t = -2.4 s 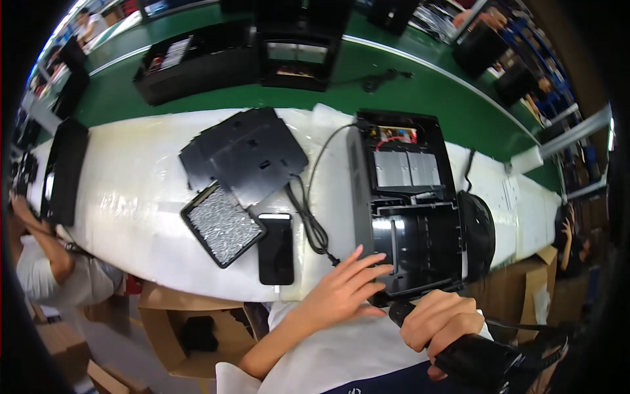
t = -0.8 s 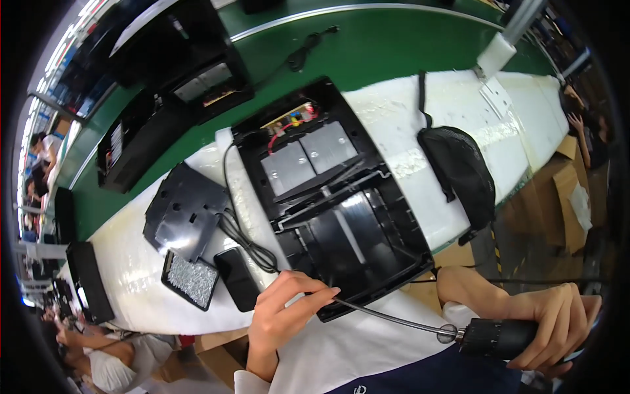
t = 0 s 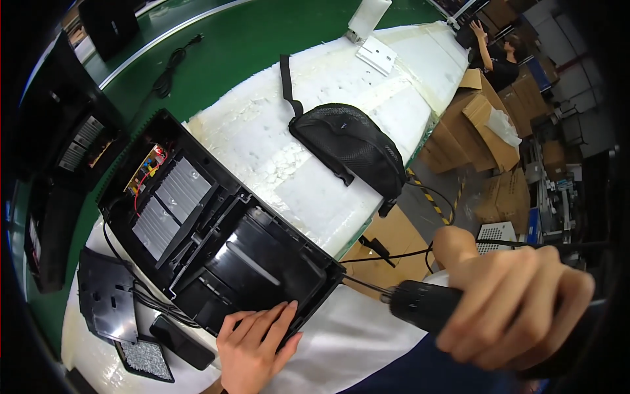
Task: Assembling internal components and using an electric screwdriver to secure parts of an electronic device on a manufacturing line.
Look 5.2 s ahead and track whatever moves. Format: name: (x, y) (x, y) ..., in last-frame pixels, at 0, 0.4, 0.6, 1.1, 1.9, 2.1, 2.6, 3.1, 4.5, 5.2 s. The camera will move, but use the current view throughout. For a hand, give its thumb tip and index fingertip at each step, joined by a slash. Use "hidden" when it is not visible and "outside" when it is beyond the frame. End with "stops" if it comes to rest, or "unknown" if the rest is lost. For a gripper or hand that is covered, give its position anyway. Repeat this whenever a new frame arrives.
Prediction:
black electric screwdriver: (482, 320) (451, 342) (453, 332) (433, 333) (517, 271) (569, 179) (527, 179) (506, 213) (434, 238) (419, 234)
black device housing with heatsink: (219, 236) (208, 239) (213, 237) (209, 249) (216, 248) (228, 243) outside outside outside outside
black device housing with heatsink: (53, 231) (53, 231) (53, 231) (53, 231) (53, 231) (53, 231) (53, 231) (53, 231) (53, 231) (89, 153)
left hand: (301, 334)/(294, 306) (295, 335)/(290, 307) (301, 332)/(297, 306) (296, 335)/(295, 308) (332, 303)/(326, 276) (331, 298)/(317, 268) unknown
right hand: (513, 381)/(528, 347) (393, 378)/(403, 354) (403, 378)/(413, 349) (392, 368)/(374, 339) (490, 320)/(495, 293) (595, 171)/(587, 149) (544, 178)/(534, 167) (524, 205)/(515, 199) (456, 170)/(436, 170) (431, 165)/(412, 169)

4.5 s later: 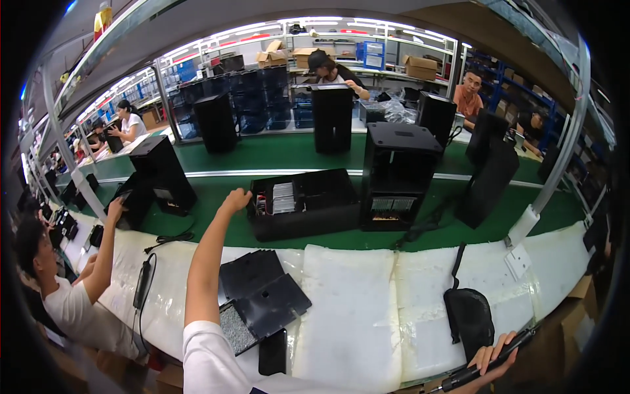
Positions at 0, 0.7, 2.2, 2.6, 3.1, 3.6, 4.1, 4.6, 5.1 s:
black electric screwdriver: (487, 362) (482, 356) (469, 329) (433, 320) (429, 319) (434, 310) stops
black device housing with heatsink: (303, 204) (317, 204) (376, 257) (381, 259) (381, 259) (383, 260) (359, 288) stops
black plastic divider plate: (274, 305) (274, 305) (274, 305) (270, 302) (244, 270) stops
bundled black power cord: hidden hidden (345, 323) (345, 323) (345, 323) (345, 323) (345, 323) (321, 369) (456, 309)
left hand: (256, 191)/(248, 191) (258, 214)/(269, 207) (407, 307)/(402, 296) (321, 315)/(324, 292) (243, 292)/(252, 282) (325, 288)/(328, 271) (314, 343)/(308, 320) (301, 376)/(294, 361) (401, 272)/(423, 254)
right hand: (519, 347)/(509, 345) (507, 340)/(497, 339) (476, 305)/(471, 305) (430, 305)/(443, 296) (441, 289)/(444, 275) (424, 265)/(413, 255) (403, 310)/(402, 289) (368, 363)/(370, 339) (410, 322)/(403, 334)

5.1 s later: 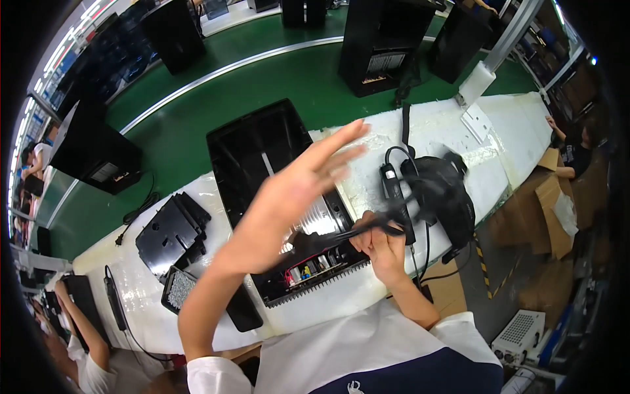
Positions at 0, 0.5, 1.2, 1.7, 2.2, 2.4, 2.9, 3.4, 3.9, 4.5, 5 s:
black plastic divider plate: (165, 239) (165, 239) (165, 239) (165, 239) (165, 239) (165, 239) (165, 239) (175, 235) (158, 249) (169, 247) (258, 174)
bundled black power cord: (423, 197) (360, 300) (385, 284) (393, 285) (393, 277) (393, 261) (422, 267) (408, 155) (392, 200) stops
left hand: (313, 184)/(347, 136) (340, 256)/(359, 219) (356, 269)/(348, 259) (350, 264)/(349, 259) (355, 258)/(350, 258) (352, 258)/(343, 259) (153, 248)/(134, 239) (161, 250)/(140, 237) (154, 259)/(125, 248) (164, 256)/(133, 245) (245, 225)/(220, 189)
right hand: (366, 229)/(363, 244) (367, 242)/(368, 258) (401, 238)/(382, 249) (365, 250)/(379, 243) (370, 238)/(381, 235) (367, 231)/(373, 227) (423, 238)/(416, 223) (426, 156)/(408, 177) (443, 97)/(426, 97) (243, 217)/(207, 210) (304, 164)/(296, 152)

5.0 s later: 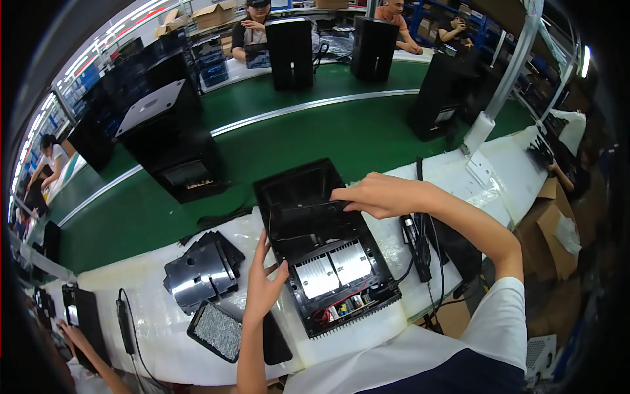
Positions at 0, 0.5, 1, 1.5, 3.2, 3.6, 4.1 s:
black electric screwdriver: (416, 248) (416, 248) (416, 248) (410, 241) (527, 310) (524, 327) (500, 280)
black plastic divider plate: (305, 219) (307, 235) (320, 237) stops
left hand: (287, 264)/(263, 231) (286, 266)/(265, 234) (220, 309)/(216, 303) (216, 331)/(210, 326) (353, 318)/(354, 317) (361, 318)/(356, 320) (232, 309)/(228, 307)
right hand: (349, 211)/(342, 202) (352, 216)/(340, 212) (365, 214)/(351, 196) (413, 260)/(417, 241) (560, 311)/(572, 273) (552, 340)/(567, 311) (529, 315)/(551, 254)

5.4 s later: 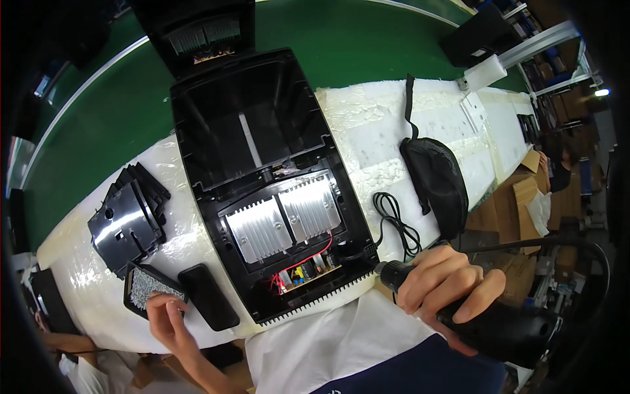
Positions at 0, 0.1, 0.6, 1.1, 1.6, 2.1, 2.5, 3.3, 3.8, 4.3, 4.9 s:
black electric screwdriver: (472, 315) (478, 316) (525, 353) (520, 350) (511, 356) (379, 393) outside (228, 375) (202, 365) (560, 312) (510, 359)
left hand: (166, 300)/(172, 301) (176, 300)/(190, 309) (256, 331)/(251, 325) (259, 338)/(263, 333) (281, 342)/(277, 321) (278, 325)/(261, 284) (276, 320)/(262, 282) (232, 289)/(224, 277) (148, 308)/(142, 301) (130, 306)/(129, 304) (233, 298)/(253, 305)
right hand: (451, 369)/(467, 305) (457, 369)/(461, 306) (539, 382)/(565, 348) (527, 392)/(546, 367) (532, 389)/(544, 374) outside outside outside/(198, 350) outside/(175, 339) (576, 335)/(593, 296) outside/(544, 367)

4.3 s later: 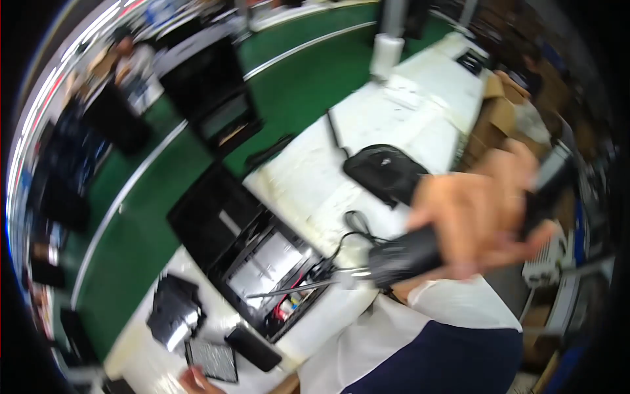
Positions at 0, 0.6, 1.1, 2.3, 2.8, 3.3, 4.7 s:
black electric screwdriver: (468, 231) (471, 301) (465, 254) (298, 96) (223, 143) (229, 153) (266, 126)
black device housing with heatsink: (251, 251) (251, 251) (251, 251) (240, 250) (233, 246) (228, 244) (248, 259)
black plastic divider plate: (241, 246) (241, 246) (241, 246) (236, 235) (229, 236) (223, 234) (253, 290)
left hand: (195, 372)/(194, 371) (231, 318)/(248, 323) (267, 308)/(254, 278) (249, 242)/(239, 234) (240, 243)/(234, 252) (241, 244)/(235, 251) (228, 302)/(201, 272)
right hand: (545, 233)/(511, 182) (519, 339)/(531, 291) (528, 291)/(529, 223) (352, 84)/(291, 62) (215, 160)/(232, 139) (222, 178)/(234, 154) (259, 176)/(231, 151)

